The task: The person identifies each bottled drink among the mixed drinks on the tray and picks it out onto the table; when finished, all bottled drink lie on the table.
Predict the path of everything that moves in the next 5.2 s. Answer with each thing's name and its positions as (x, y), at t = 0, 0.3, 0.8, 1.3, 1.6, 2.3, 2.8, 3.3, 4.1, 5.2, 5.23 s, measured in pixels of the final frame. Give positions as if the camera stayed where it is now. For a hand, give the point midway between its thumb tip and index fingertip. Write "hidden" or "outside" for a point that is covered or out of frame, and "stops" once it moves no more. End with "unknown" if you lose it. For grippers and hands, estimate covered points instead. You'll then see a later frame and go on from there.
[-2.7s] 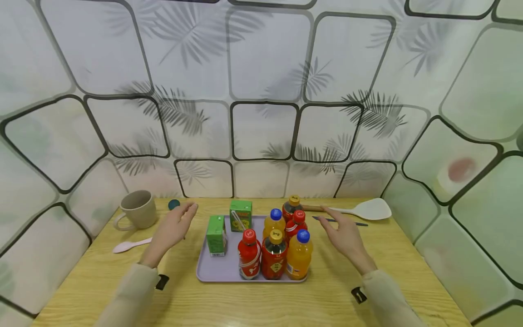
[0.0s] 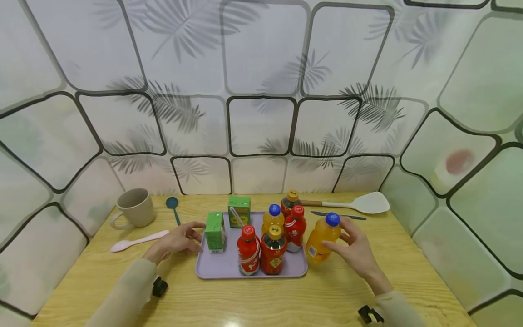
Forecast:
orange soda bottle with blue cap: (322, 241) (334, 233) (354, 228) (368, 227) (375, 226) (377, 223) (378, 222) (382, 222) stops
right hand: (325, 229) (339, 221) (358, 216) (375, 213) (381, 212) (384, 210) (385, 209) (390, 208) (349, 220) (299, 222) (298, 222)

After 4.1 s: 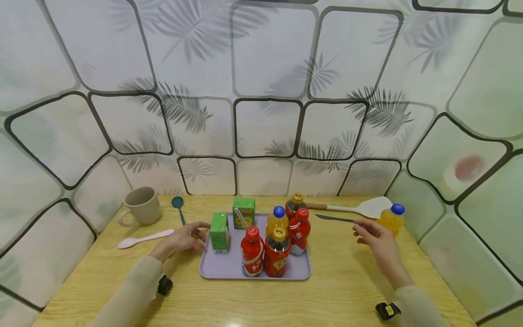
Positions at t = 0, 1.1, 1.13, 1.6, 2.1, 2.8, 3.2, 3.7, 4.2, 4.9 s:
red and white bottle with red cap: (299, 231) (299, 231) (299, 231) (300, 231) (300, 231) (310, 228) (323, 230) (347, 232) (367, 236) (396, 241)
right hand: (354, 224) (303, 225) (302, 225) (297, 224) (297, 224) (309, 221) (323, 221) (348, 225) (369, 228) (397, 231)

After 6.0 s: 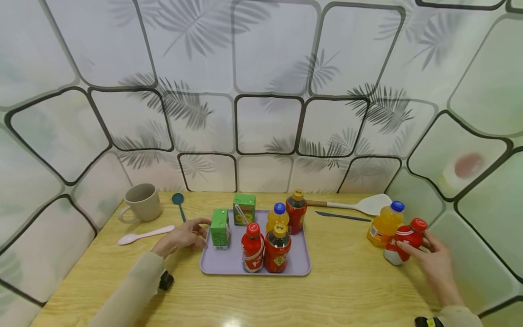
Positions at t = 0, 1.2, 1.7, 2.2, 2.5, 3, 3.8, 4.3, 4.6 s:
right hand: (410, 233) (422, 224) (425, 219) (385, 219) (359, 217) (322, 216) (300, 205) (296, 204) (295, 204)

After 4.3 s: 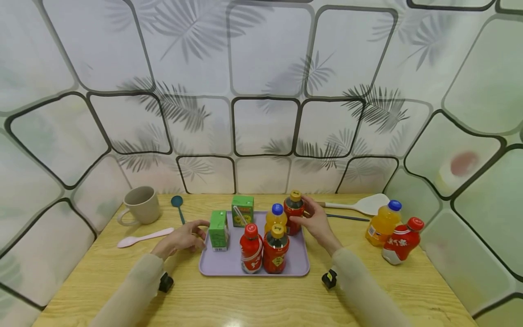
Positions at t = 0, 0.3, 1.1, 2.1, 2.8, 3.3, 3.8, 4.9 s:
red-labeled tea bottle with yellow cap: (293, 213) (294, 213) (301, 213) (326, 221) (347, 224) (358, 225) stops
right hand: (295, 205) (293, 205) (303, 204) (330, 211) (351, 212) (360, 215) (363, 215) (368, 212)

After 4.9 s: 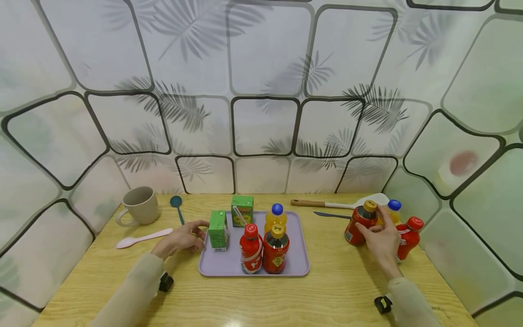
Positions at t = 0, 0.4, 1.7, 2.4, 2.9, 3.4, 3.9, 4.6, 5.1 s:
red-labeled tea bottle with yellow cap: (275, 250) (275, 250) (275, 250) (275, 250) (276, 249) (280, 249) (295, 243) (320, 238) (334, 237)
right hand: (367, 212) (370, 212) (300, 227) (282, 236) (274, 240) (278, 239) (296, 231) (325, 225) (341, 225)

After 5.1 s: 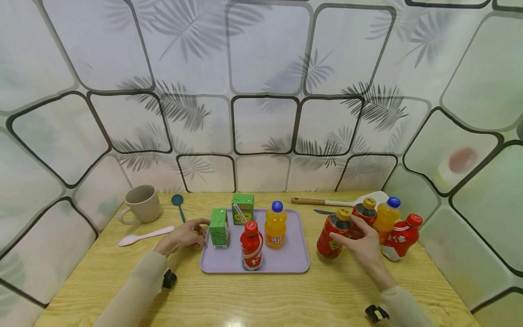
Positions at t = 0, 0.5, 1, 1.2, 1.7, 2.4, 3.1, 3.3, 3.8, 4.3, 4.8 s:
red-labeled tea bottle with yellow cap: (334, 234) (345, 237) (352, 239) (356, 238) (367, 239) (376, 239) stops
right hand: (340, 222) (351, 224) (358, 226) (361, 226) (374, 227) (381, 228) (384, 228) (384, 229) (388, 223) (379, 221) (348, 222)

